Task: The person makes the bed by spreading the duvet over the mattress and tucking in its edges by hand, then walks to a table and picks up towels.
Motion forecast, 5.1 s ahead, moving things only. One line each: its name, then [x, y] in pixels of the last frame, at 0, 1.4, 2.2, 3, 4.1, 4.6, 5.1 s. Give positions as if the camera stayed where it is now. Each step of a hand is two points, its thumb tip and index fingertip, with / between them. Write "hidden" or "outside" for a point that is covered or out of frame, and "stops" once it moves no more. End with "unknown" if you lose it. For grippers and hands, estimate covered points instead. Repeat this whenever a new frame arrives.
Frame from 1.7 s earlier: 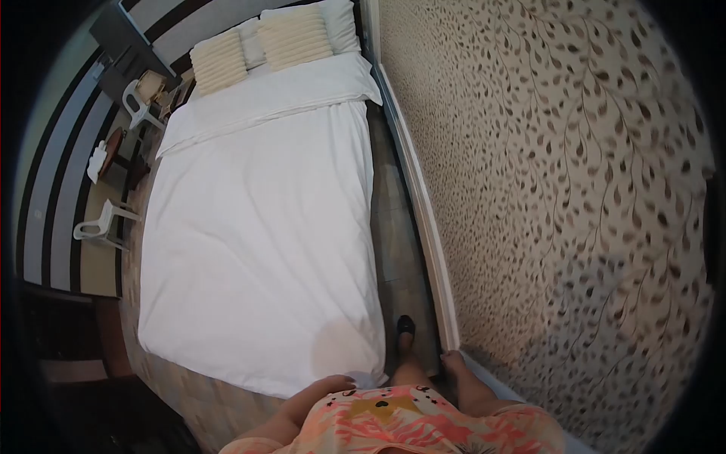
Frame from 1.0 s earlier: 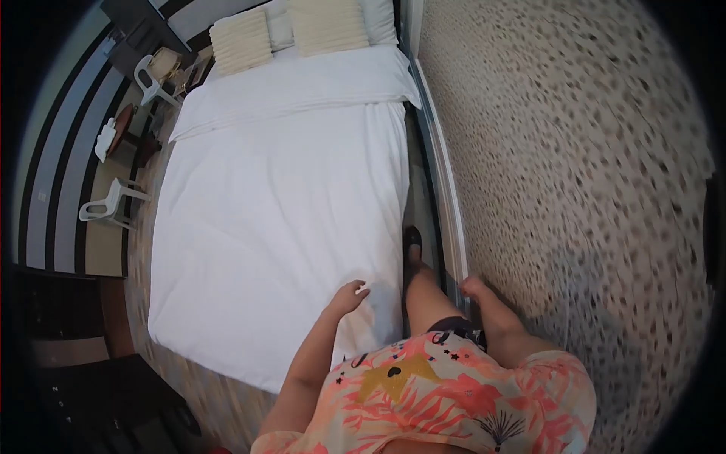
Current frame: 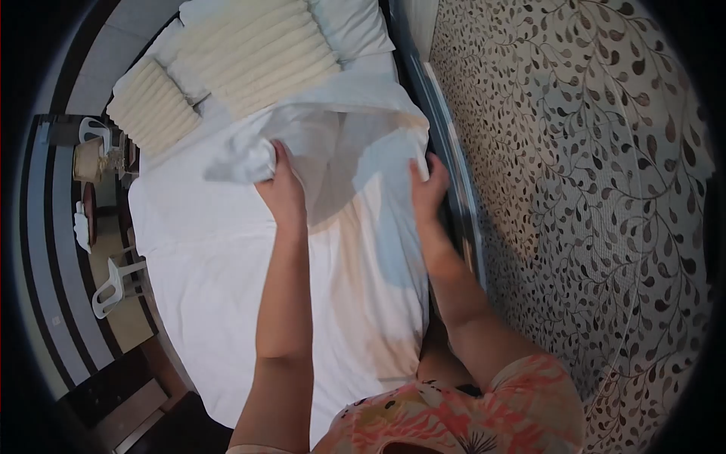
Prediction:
white duvet: [255, 261] [266, 266] [288, 260] [288, 260] [274, 435] [265, 423] [274, 444]
left hand: [276, 144]/[273, 142] [392, 266]/[384, 260] [415, 289]/[412, 270] outside outside outside outside
right hand: [409, 164]/[428, 157] [436, 103]/[430, 104] [429, 164]/[433, 163] [422, 339]/[425, 338] [379, 429]/[380, 423] [318, 451]/[311, 446] outside

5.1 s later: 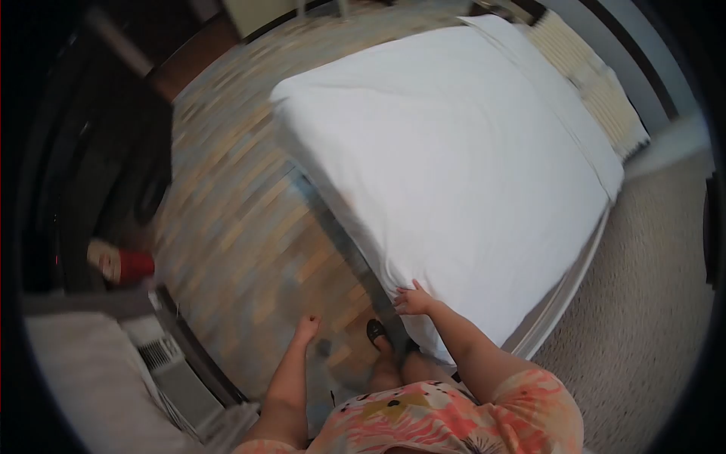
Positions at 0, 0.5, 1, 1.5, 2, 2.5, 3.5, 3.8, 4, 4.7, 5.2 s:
white duvet: [482, 165] [458, 123] [456, 98] [433, 95] [430, 111] [407, 121] [479, 189] [502, 228] [504, 238] [488, 159] [488, 159]
left hand: [321, 318]/[319, 320] [310, 157]/[306, 166] [309, 130]/[305, 136] [285, 87]/[279, 92] [273, 118]/[273, 120] [241, 78]/[252, 79] [318, 210]/[327, 210] [388, 256]/[401, 239] [396, 273]/[411, 248] [331, 314]/[335, 308] [236, 177]/[237, 176]
right hand: [398, 313]/[398, 306] [378, 215]/[388, 223] [359, 212]/[362, 216] [297, 248]/[301, 252] [315, 212]/[313, 218] [347, 256]/[353, 250] [323, 329]/[321, 333] [456, 379]/[459, 380] [490, 363]/[485, 363] [378, 389]/[385, 390] [320, 359]/[324, 364]

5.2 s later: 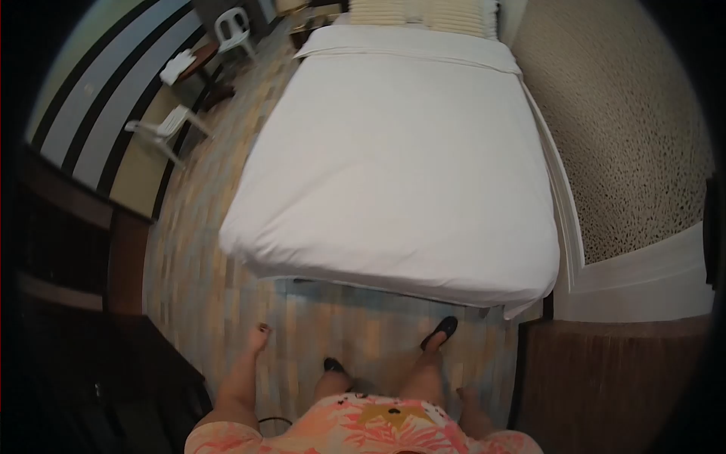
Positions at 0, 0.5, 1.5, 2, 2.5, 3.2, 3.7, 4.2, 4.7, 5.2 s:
white duvet: [403, 136] [403, 136] [403, 136] [403, 136] [403, 136] [363, 51] [362, 60] [376, 53] [370, 81] [359, 105]
left hand: [270, 330]/[268, 329] [174, 343]/[179, 344] [141, 168]/[141, 171] [225, 85]/[226, 88] [297, 36]/[296, 39] [326, 9]/[333, 13] [321, 18]/[324, 22] [328, 22]/[328, 25] [302, 56]/[301, 60] [303, 63]/[302, 69]
right hand: [456, 388]/[461, 389] [350, 346]/[362, 341] [206, 206]/[216, 209] [253, 91]/[259, 95] [302, 46]/[302, 54] [299, 15]/[297, 18] [293, 48]/[289, 52] [294, 61]/[291, 67] [280, 92]/[281, 98] [270, 104]/[269, 109]

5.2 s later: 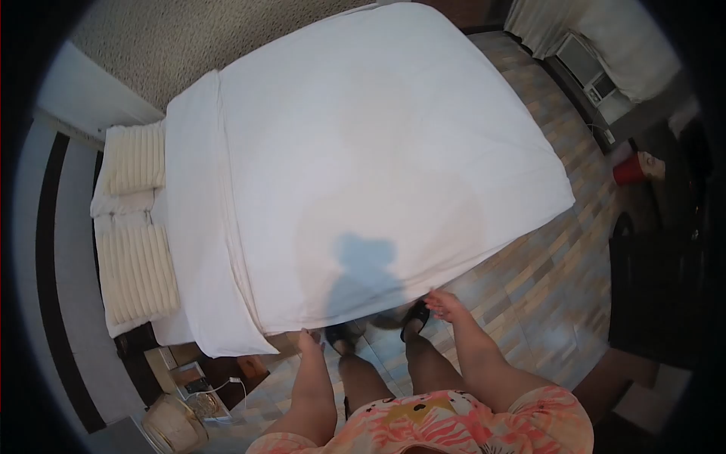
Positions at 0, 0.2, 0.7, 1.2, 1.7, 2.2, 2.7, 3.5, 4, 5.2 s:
white duvet: [357, 170] [376, 164] [390, 155] [432, 138] [357, 133] stops
left hand: [302, 323]/[308, 327] [337, 305]/[345, 316] [369, 290]/[365, 303] [495, 256]/[483, 261] [526, 237]/[516, 240] [497, 218]/[489, 216] [498, 193]/[495, 192] [534, 91]/[529, 94] [566, 119]/[561, 121] [492, 45]/[491, 50]
right hand: [430, 291]/[428, 297] [499, 239]/[489, 247] [562, 224]/[547, 228] [570, 233]/[566, 230] [571, 231]/[564, 233] [581, 230]/[580, 234] [581, 226]/[582, 229] [616, 190]/[617, 193] [607, 84]/[607, 86] outside

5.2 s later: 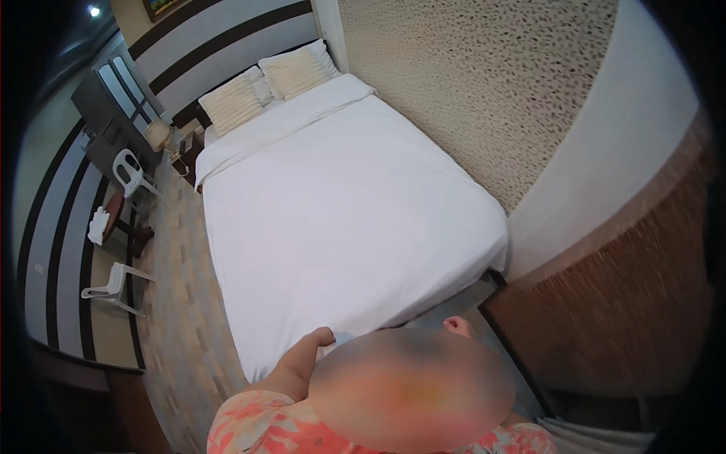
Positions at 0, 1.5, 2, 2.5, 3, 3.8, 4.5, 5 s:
left hand: [334, 342]/[330, 341] [340, 407]/[335, 403] [238, 430]/[238, 429] [165, 359]/[166, 360] [149, 326]/[150, 328] [166, 175]/[168, 176] [127, 238]/[128, 243] [121, 240]/[123, 244]
right hand: [447, 324]/[448, 323] [466, 365]/[465, 369] [277, 375]/[289, 375] [261, 368]/[270, 367] [169, 226]/[174, 227] [195, 170]/[198, 170] [173, 181]/[174, 181] [141, 186]/[143, 185]

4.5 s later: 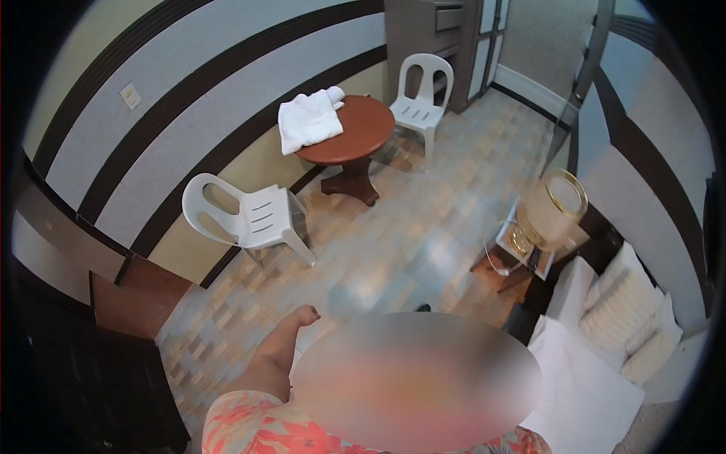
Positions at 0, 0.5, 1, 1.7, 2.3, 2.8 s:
folded white towel: [309, 123] [309, 123] [309, 120] [364, 118] [220, 370] [278, 369]
rolled white towel: [332, 96] [332, 96] [332, 96] [318, 109] [359, 137] [417, 413]
left hand: [321, 318]/[316, 316] [310, 257]/[307, 259] [291, 135]/[292, 145] [304, 106]/[298, 98] [343, 132]/[352, 146] [406, 442]/[393, 449]
right hand: [483, 390]/[483, 392] [434, 195]/[437, 196] [314, 160]/[317, 164] [356, 121]/[374, 122] [252, 359]/[260, 378] [253, 345]/[255, 349]

